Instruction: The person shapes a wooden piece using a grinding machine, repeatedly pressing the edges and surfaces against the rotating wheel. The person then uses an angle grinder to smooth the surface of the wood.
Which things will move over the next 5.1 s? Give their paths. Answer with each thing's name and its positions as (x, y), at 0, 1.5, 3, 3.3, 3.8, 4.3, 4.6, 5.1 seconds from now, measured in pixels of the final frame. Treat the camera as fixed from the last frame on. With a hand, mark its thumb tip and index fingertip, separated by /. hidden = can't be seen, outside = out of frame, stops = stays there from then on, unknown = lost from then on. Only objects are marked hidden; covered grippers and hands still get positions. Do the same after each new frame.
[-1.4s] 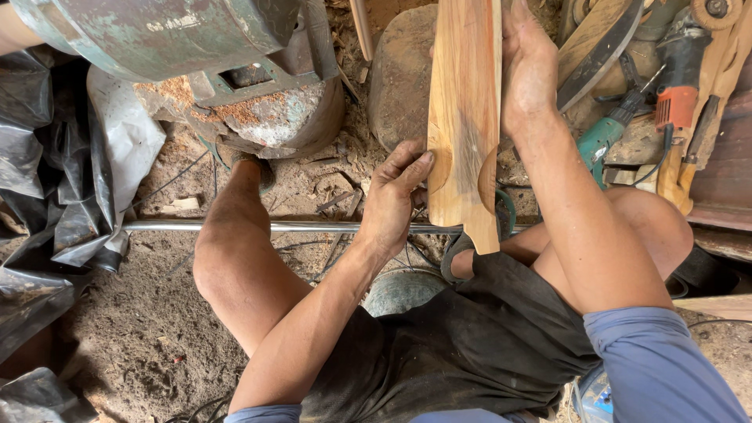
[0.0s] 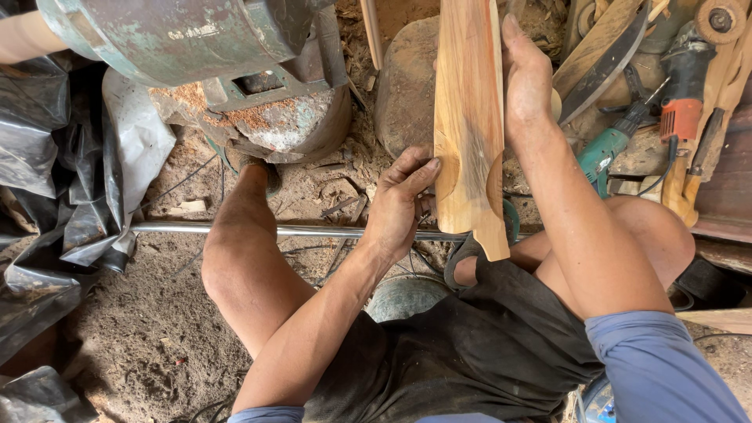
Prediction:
right hand: (513, 23)/(460, 26) (505, 20)/(453, 25) (499, 21)/(452, 24) stops

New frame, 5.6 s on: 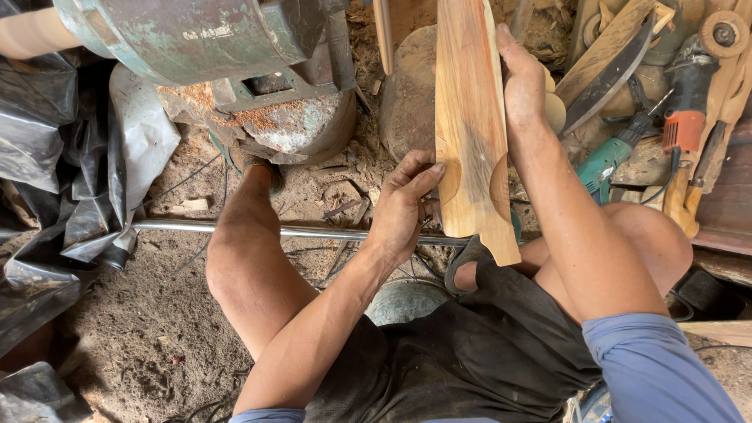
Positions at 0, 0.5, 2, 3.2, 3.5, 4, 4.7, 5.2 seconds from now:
carved wooden sheath piece: (470, 103) (470, 105) (469, 104) (467, 104) (468, 110) (459, 117) (428, 79) (403, 85)
left hand: (438, 165)/(449, 161) (435, 166)/(447, 162) (438, 165)/(445, 159) (430, 163)/(443, 155) (430, 156)/(442, 150) (417, 146)/(430, 142) (457, 149)/(422, 128) (431, 136)/(409, 118)
right hand: (504, 30)/(459, 31) (508, 30)/(458, 30) (510, 30)/(470, 34) (509, 25)/(462, 27) (504, 30)/(450, 32) (499, 39)/(462, 50) (441, 17)/outside (399, 18)/outside

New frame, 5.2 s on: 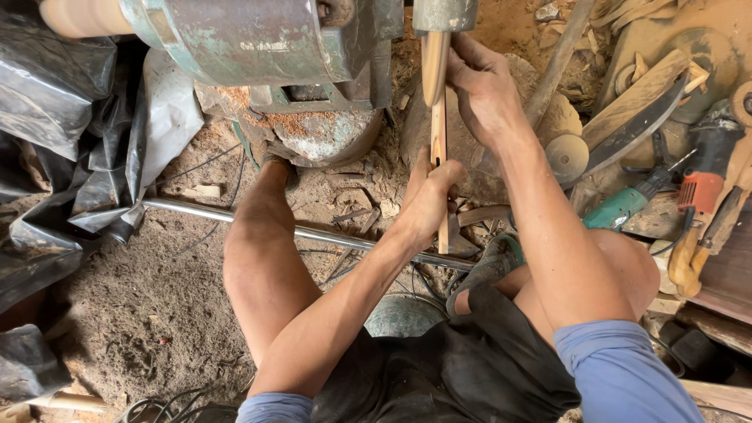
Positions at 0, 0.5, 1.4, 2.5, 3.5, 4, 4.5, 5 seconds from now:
carved wooden sheath piece: (438, 118) (438, 163) (438, 164) (534, 139) (505, 159) stops
orange and black angle grinder: (711, 155) (711, 155) (711, 155) (711, 155) (698, 190) outside (735, 357) (707, 363)
left hand: (460, 172)/(439, 149) (463, 242)/(421, 202) (462, 238)/(415, 198) (466, 196)/(459, 131) (452, 261)/(442, 246) (662, 349)/(641, 272) (594, 364)/(589, 300) (532, 342)/(547, 310)
right hand: (446, 57)/(435, 30) (442, 125)/(433, 113) (445, 115)/(440, 94) (542, 197)/(550, 199) (663, 206)/(664, 201) (661, 288)/(655, 258) (676, 298)/(637, 253) (606, 263)/(592, 245)

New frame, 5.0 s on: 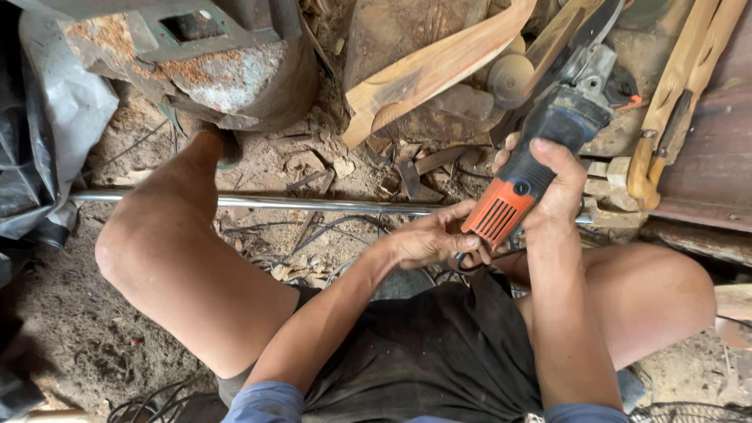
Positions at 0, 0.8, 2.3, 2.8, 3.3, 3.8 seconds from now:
carved wooden sheath piece: (439, 68) (387, 112) (379, 126) (387, 123) (384, 121) (373, 121)
orange and black angle grinder: (552, 143) (482, 165) (448, 166) (490, 147) (489, 152) (522, 125)
left hand: (480, 246)/(497, 214) (325, 154)/(308, 122) (322, 154)/(309, 138) (321, 151)/(309, 137) (315, 145)/(308, 127) (299, 141)/(297, 128)
right hand: (541, 143)/(528, 130) (459, 178)/(470, 155) (429, 194)/(450, 158) (465, 163)/(479, 137) (457, 176)/(473, 144) (491, 141)/(503, 121)

